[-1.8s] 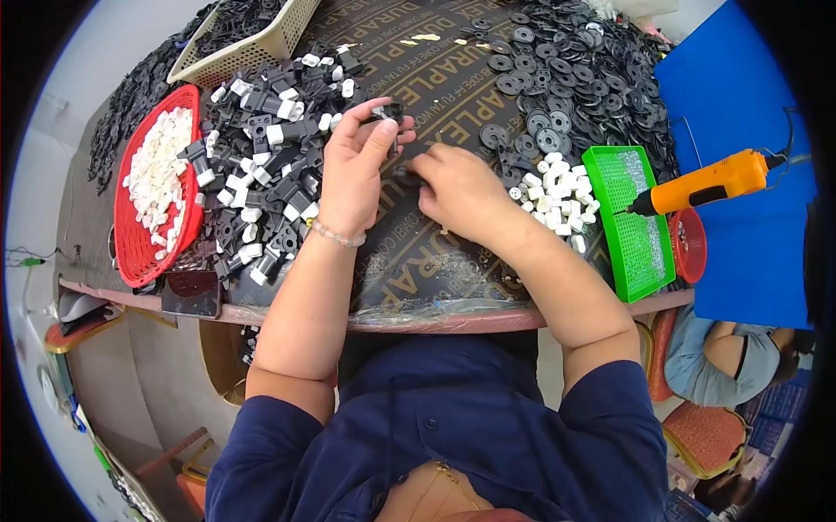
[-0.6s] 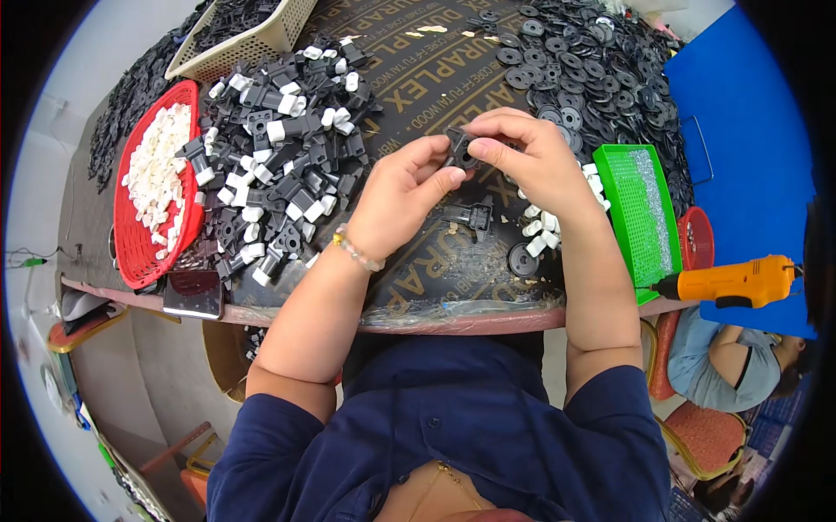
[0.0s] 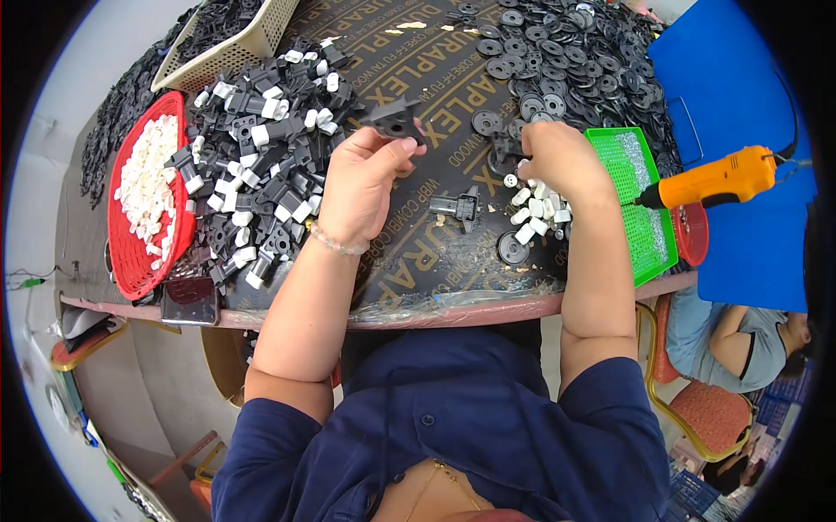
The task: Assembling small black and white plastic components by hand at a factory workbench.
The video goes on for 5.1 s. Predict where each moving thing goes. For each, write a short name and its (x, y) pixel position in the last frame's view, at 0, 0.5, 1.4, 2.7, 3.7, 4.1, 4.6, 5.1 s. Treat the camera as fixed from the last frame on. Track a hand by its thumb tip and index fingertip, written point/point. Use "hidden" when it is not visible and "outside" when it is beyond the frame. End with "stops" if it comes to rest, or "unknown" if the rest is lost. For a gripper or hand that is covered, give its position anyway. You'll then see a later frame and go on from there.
black plastic bracket: (395, 119) (386, 125) (406, 105) hidden hidden hidden hidden hidden
white plastic cap: hidden (444, 122) (418, 137) hidden hidden hidden hidden hidden
black plastic bracket half: (456, 206) (456, 206) (456, 206) (451, 186) (391, 135) (430, 147) (435, 157) (445, 150)
black plastic bracket half: hidden hidden hidden (497, 137) (481, 182) stops
left hand: (410, 139)/(409, 119) (401, 136)/(375, 102) (387, 130)/(402, 102) (448, 211)/(455, 171) (384, 131)/(382, 107) (418, 144)/(425, 118) (420, 151)/(427, 135) (437, 173)/(437, 138)
right hand: (533, 171)/(534, 150) (445, 131)/(449, 117) (398, 161)/(390, 82) (486, 153)/(500, 133) (458, 49)/(456, 54) (459, 162)/(457, 134) (455, 172)/(452, 129) (459, 153)/(455, 129)

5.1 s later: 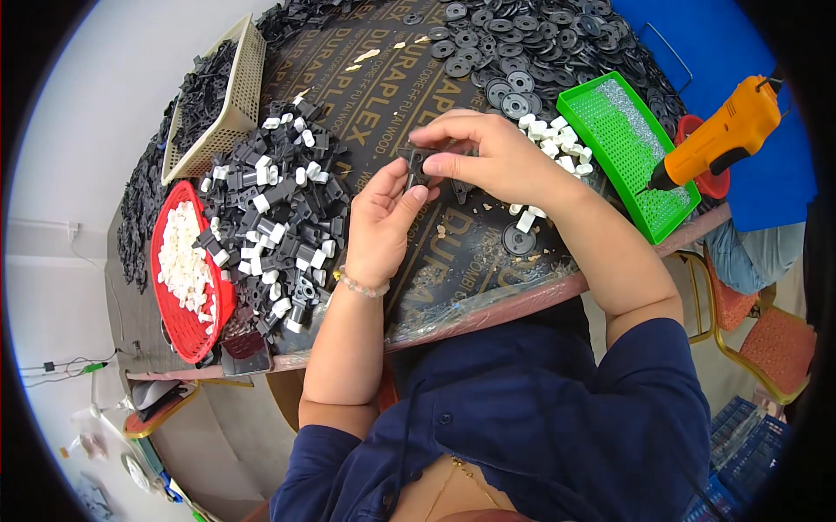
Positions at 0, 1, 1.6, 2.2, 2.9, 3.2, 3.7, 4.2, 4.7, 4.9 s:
black plastic bracket half: (419, 168) (378, 170) (375, 166) (393, 173) hidden hidden hidden hidden hidden hidden
black bracket half with holes: (423, 166) (375, 167) (374, 165) (403, 167) hidden hidden hidden hidden hidden hidden
white plastic cap: hidden hidden (417, 161) (418, 203) hidden hidden hidden hidden hidden hidden
black plastic bracket half: (461, 191) (461, 191) (461, 191) (461, 191) (461, 191) (461, 191) (458, 185) (388, 174) (404, 178) (414, 160)
left hand: (422, 191)/(414, 157) (386, 175)/(374, 145) (381, 170)/(363, 146) (398, 182)/(387, 142) (327, 175)/(355, 155) (386, 162)/(393, 146) (455, 199)/(456, 172) (376, 167)/(380, 152) (384, 168)/(399, 151) (395, 175)/(409, 150)
right hand: (430, 168)/(422, 145) (517, 122)/(516, 117) (418, 164)/(415, 151) (416, 228)/(385, 146) (218, 190)/(215, 137) (473, 28)/(470, 23) (463, 48)/(459, 35) (426, 182)/(393, 148) (416, 183)/(410, 148) (421, 175)/(414, 137)

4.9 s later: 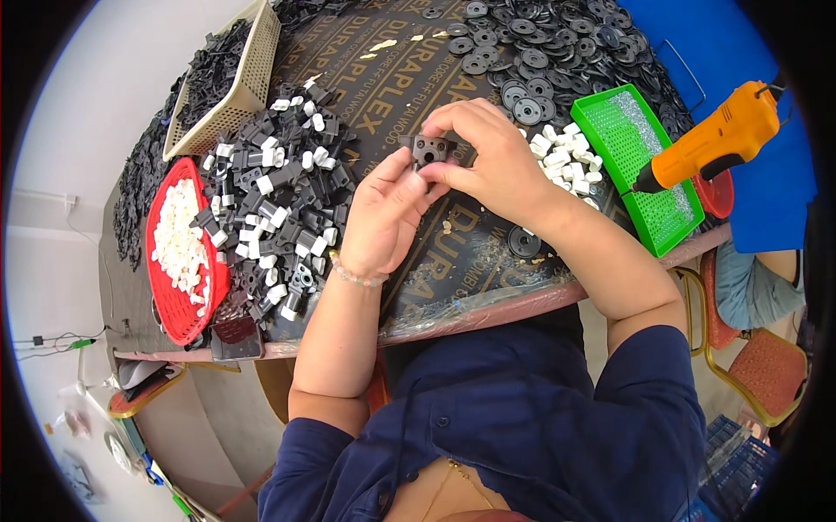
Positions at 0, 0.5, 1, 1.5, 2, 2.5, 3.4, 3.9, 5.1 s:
black plastic bracket half: (428, 151) (432, 166) (388, 140) (379, 161) (384, 160) (332, 137) (395, 163) (344, 147) (294, 133)
black bracket half with holes: (431, 149) (433, 163) (387, 139) (376, 161) (382, 159) (342, 137) (406, 170) (354, 147) (313, 128)
white plastic cap: hidden hidden hidden (430, 166) (427, 158) (356, 163) (410, 200) (373, 178) hidden
handful of black bracket halves: hidden hidden hidden hidden hidden hidden (367, 11) (404, 114) (412, 132)
left hand: (407, 166)/(423, 141) (430, 187)/(425, 173) (390, 166)/(376, 142) (395, 162)/(365, 141) (407, 161)/(371, 130) (337, 150)/(363, 127) (399, 172)/(411, 155) (366, 161)/(341, 133) (329, 148)/(288, 117)
right hand: (433, 168)/(430, 128) (441, 174)/(442, 161) (521, 182)/(522, 168) (433, 171)/(414, 150) (427, 168)/(427, 151) (357, 176)/(335, 125) (366, 27)/(357, 3) (384, 94)/(362, 49) (395, 128)/(394, 102)

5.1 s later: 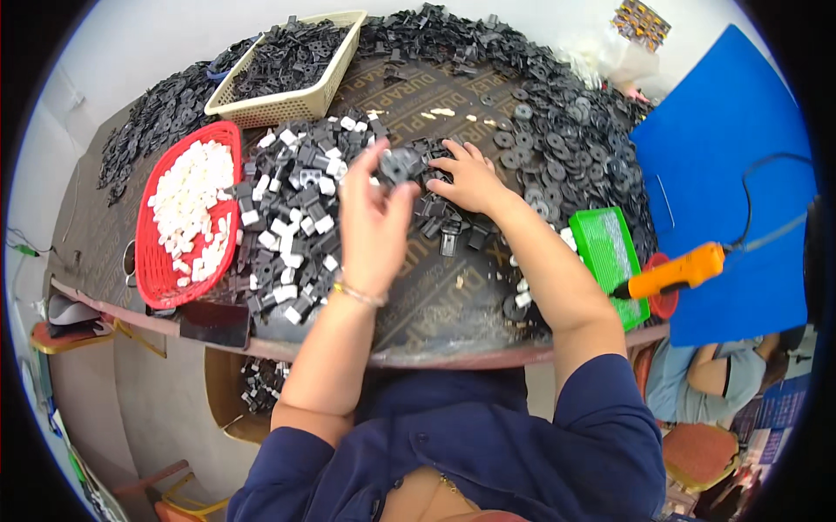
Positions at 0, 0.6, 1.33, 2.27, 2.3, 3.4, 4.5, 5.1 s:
handful of black bracket halves: (441, 196) (479, 231) stops
black plastic bracket half: hidden (415, 229) (441, 207) (442, 215) (444, 215) (435, 197) (462, 204) (479, 211)
left hand: (407, 188)/(383, 145) (423, 248)/(416, 222) (448, 200)/(452, 186) (451, 225)/(454, 202) (452, 225)/(457, 202) (429, 187)/(429, 178) (458, 205)/(463, 192) (470, 219)/(477, 205)
right hand: (431, 188)/(434, 165) (538, 207)/(534, 203) (569, 191)/(562, 183) (541, 148)/(551, 141) (541, 128)/(551, 121) (592, 151)/(586, 143) (496, 221)/(500, 186) (483, 228)/(485, 188)

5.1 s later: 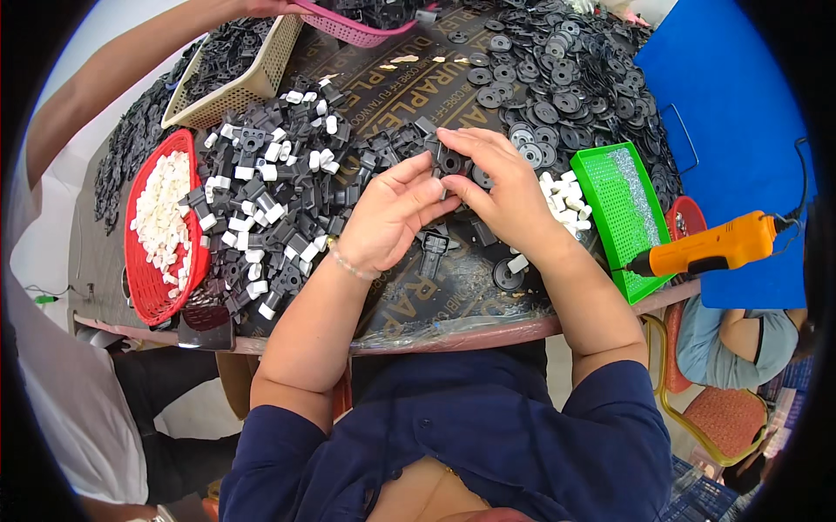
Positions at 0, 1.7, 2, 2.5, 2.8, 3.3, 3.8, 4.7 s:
black plastic bracket half: (444, 163) (404, 153) (408, 155) (429, 164) (310, 131) hidden hidden hidden
black bracket half with holes: (452, 162) (400, 152) (404, 155) (429, 164) (310, 131) hidden hidden hidden
white plastic cap: hidden (444, 154) (446, 168) (453, 195) (315, 162) hidden hidden hidden
black plastic bracket half: hidden hidden hidden hidden hidden hidden (397, 133) (403, 154)
left hand: (433, 175)/(443, 157) (410, 164)/(396, 134) (417, 168)/(395, 136) (427, 179)/(419, 134) (375, 144)/(407, 130) (355, 149)/(378, 134) (396, 148)/(382, 123) (390, 154)/(396, 133)
right hand: (452, 183)/(444, 135) (445, 159)/(440, 140) (450, 169)/(439, 154) (440, 206)/(435, 126) (315, 183)/(302, 105) (299, 77)/(294, 61) (426, 124)/(407, 101) (512, 162)/(506, 149)

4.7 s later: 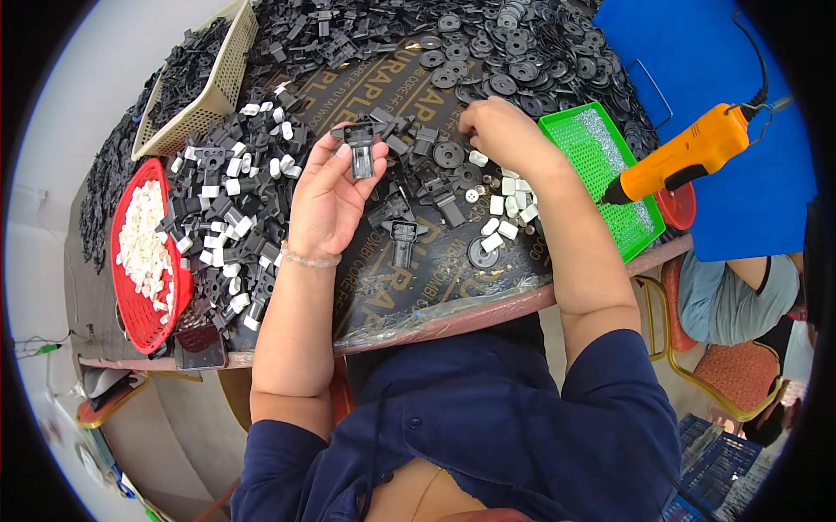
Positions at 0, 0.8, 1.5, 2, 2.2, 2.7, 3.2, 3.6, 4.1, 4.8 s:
black plastic bracket half: (359, 146) (343, 141) (350, 154) (347, 153) (349, 152) (348, 145) (355, 140) (366, 145) (359, 147) (360, 149)
black plastic bracket half: hidden hidden hidden hidden hidden hidden hidden (511, 81) (428, 45) hidden
black plastic bracket half: hidden hidden hidden hidden (480, 9) (501, 26) (452, 66) stops
left hand: (345, 148)/(350, 127) (331, 144)/(332, 132) (340, 159)/(346, 136) (337, 160)/(342, 134) (337, 157)/(343, 134) (341, 149)/(341, 126) (346, 143)/(346, 126) (357, 148)/(362, 125) (349, 151)/(352, 126) (348, 151)/(352, 129)
right hand: (476, 139)/(468, 126) (380, 60)/(380, 45) (475, 18)/outside (481, 19)/outside (496, 16)/(481, 6) (522, 33)/(501, 29) (525, 85)/(509, 67) (516, 78)/(508, 65) (450, 54)/(460, 28) (497, 37)/(494, 20)

